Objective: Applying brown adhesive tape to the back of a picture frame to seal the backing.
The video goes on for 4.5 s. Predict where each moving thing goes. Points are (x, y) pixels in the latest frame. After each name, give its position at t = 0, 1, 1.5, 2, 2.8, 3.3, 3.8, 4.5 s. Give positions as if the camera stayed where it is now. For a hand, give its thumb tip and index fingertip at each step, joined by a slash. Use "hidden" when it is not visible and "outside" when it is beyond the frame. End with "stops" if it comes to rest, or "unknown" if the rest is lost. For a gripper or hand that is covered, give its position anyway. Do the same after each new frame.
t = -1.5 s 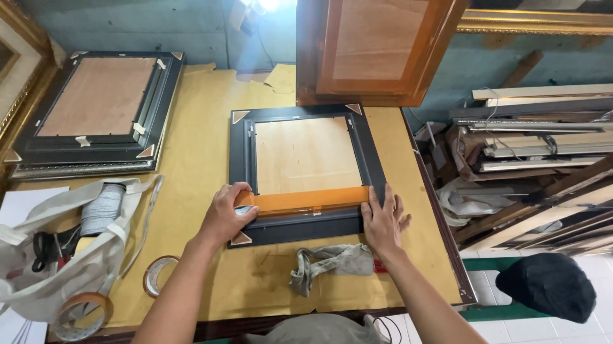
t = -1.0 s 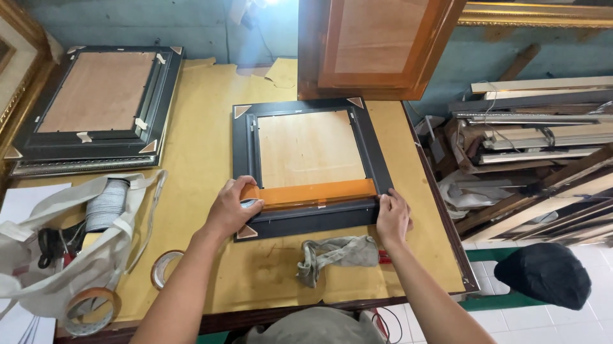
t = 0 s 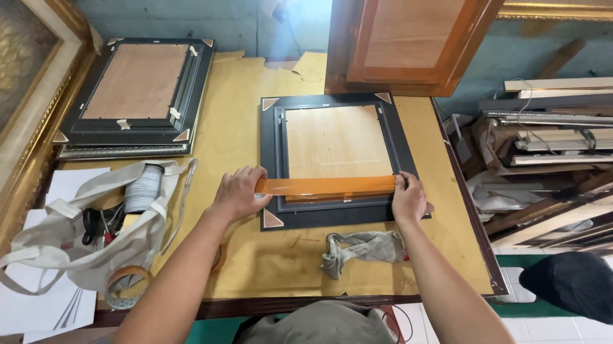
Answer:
brown packing tape roll: (259, 188) (259, 192) (260, 192) (260, 190) (276, 190) (277, 190) (256, 192) (256, 190)
grey cloth rag: (362, 248) (374, 248) (411, 216) (348, 191) (369, 191) (393, 190) (367, 214) (311, 207)
left hand: (270, 197)/(264, 180) (266, 200)/(263, 181) (267, 188)/(265, 184) (267, 189)/(264, 186) (292, 193)/(271, 181) (293, 194)/(273, 180) (263, 182)/(263, 175) (263, 186)/(263, 173)
right hand: (400, 178)/(400, 176) (323, 261)/(322, 240) (376, 190)/(380, 181) (337, 206)/(329, 184) (372, 212)/(363, 188) (393, 214)/(388, 190) (335, 214)/(330, 192) (294, 208)/(280, 189)

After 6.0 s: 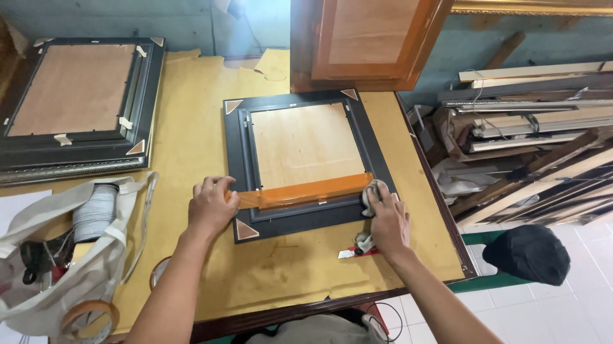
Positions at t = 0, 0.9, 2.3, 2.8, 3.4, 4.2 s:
brown packing tape roll: (226, 198) (226, 196) (223, 198) (223, 194) (224, 194) (211, 215)
grey cloth rag: (371, 212) (285, 211) (278, 263) stops
red utility knife: (362, 251) (362, 251) (360, 216) (263, 214) (255, 221) (234, 189)
left hand: (234, 195)/(233, 184) (233, 192)/(230, 183) (233, 195)/(231, 186) (232, 192)/(227, 188) (235, 193)/(230, 188) (223, 210)/(211, 207)
right hand: (384, 217)/(368, 192) (276, 226)/(257, 199) (348, 241)/(352, 237) (270, 229)/(271, 215) (262, 234)/(265, 223) (246, 208)/(257, 182)

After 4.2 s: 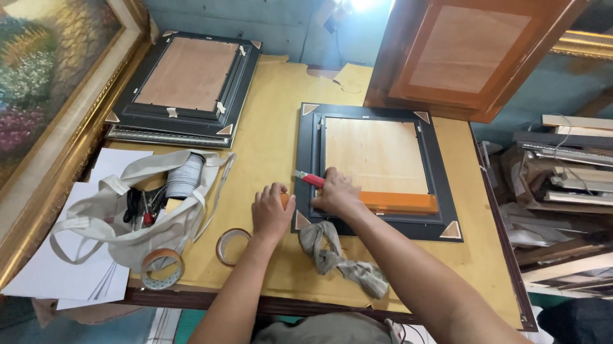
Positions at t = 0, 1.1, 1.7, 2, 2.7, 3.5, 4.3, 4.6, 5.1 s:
brown packing tape roll: (283, 201) (307, 217) (356, 227) (358, 232) (301, 218) (323, 209) stops
red utility knife: (313, 180) (310, 258) (340, 262) stops
left hand: (294, 198)/(284, 194) (314, 224)/(305, 222) (367, 235)/(358, 234) (371, 241)/(361, 237) (311, 234)/(301, 207) (337, 225)/(328, 209) stops
right hand: (314, 201)/(327, 180) (319, 263)/(312, 251) (386, 222)/(370, 216) (374, 226)/(372, 227) (436, 220)/(437, 222) (451, 220)/(451, 221) (449, 222)/(450, 224) (441, 223)/(460, 216) (445, 215)/(450, 219)

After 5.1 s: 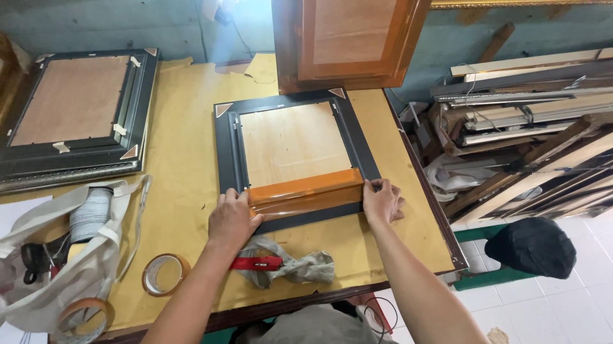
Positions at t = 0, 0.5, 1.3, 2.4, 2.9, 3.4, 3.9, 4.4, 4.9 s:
brown packing tape roll: (245, 207) (244, 209) (230, 222) (210, 222) (228, 216) hidden hidden hidden hidden
grey cloth rag: (291, 267) (291, 267) (291, 267) (291, 267) (291, 267) (309, 224) (365, 198) (300, 213) (327, 213)
left hand: (260, 220)/(247, 208) (260, 220)/(247, 209) (240, 233)/(227, 205) (225, 227)/(219, 214) (234, 222)/(228, 207) (233, 223)/(234, 195) (233, 223)/(234, 195) (236, 226)/(236, 195) (238, 224)/(236, 196)
right hand: (366, 184)/(373, 186) (372, 185)/(387, 182) (369, 185)/(373, 189) (369, 184)/(373, 188) (284, 270)/(288, 241) (306, 214)/(308, 209) (348, 200)/(347, 192) (287, 221)/(274, 209) (302, 220)/(296, 208)

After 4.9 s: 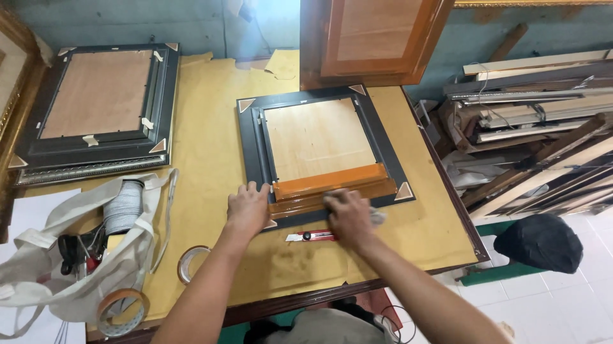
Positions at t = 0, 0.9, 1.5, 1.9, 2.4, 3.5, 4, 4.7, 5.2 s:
grey cloth rag: (352, 208) (353, 210) (412, 196) (318, 208) (401, 197) (335, 206) (293, 220) (284, 217) (278, 220)
left hand: (269, 219)/(266, 191) (270, 203)/(268, 197) (269, 199)/(268, 196) (269, 196)/(268, 197) (264, 207)/(266, 195) (243, 209)/(208, 201) (245, 211)/(212, 198) (240, 214)/(211, 204) (242, 216)/(218, 205)
right hand: (332, 215)/(325, 204) (328, 217)/(324, 212) (399, 196)/(393, 187) (291, 223)/(279, 212) (386, 201)/(381, 192) (307, 223)/(295, 211) (277, 233)/(262, 222) (262, 229)/(249, 221) (256, 233)/(244, 221)

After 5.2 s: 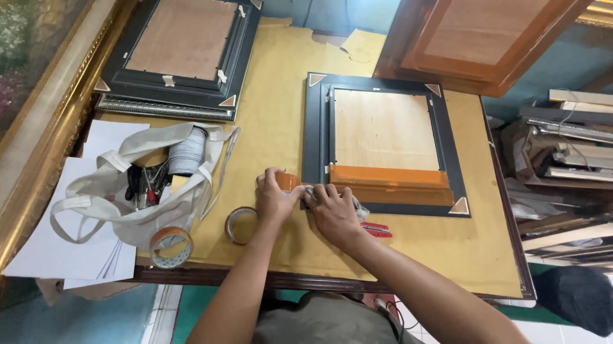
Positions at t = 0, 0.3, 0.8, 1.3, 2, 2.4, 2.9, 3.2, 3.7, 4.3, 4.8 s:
brown packing tape roll: (284, 183) (287, 184) (292, 187) (292, 187) (292, 187) (289, 187) (288, 183) (287, 185) (286, 183) (283, 189) (341, 183)
grey cloth rag: (335, 202) (389, 205) (415, 209) (463, 207) (449, 221) stops
red utility knife: (372, 229) (372, 229) (372, 229) (372, 229) (357, 224) (350, 234) (317, 212) (310, 209) (309, 211) (324, 229) (434, 225)
left hand: (302, 188)/(281, 173) (303, 190)/(280, 173) (389, 192)/(374, 164) (407, 222)/(401, 184) (351, 202)/(344, 182) (289, 198)/(276, 179) (297, 188)/(293, 171) (294, 190)/(292, 174) (289, 188)/(288, 171) (288, 197)/(284, 178) (352, 204)/(338, 192)
right hand: (314, 209)/(303, 195) (379, 216)/(374, 204) (375, 212)/(373, 202) (459, 214)/(455, 203) (368, 231)/(368, 219) (344, 234)/(351, 225) (303, 201)/(321, 202) (298, 201)/(315, 200) (304, 198)/(316, 199) (312, 228)/(324, 225) (428, 232)/(435, 228)

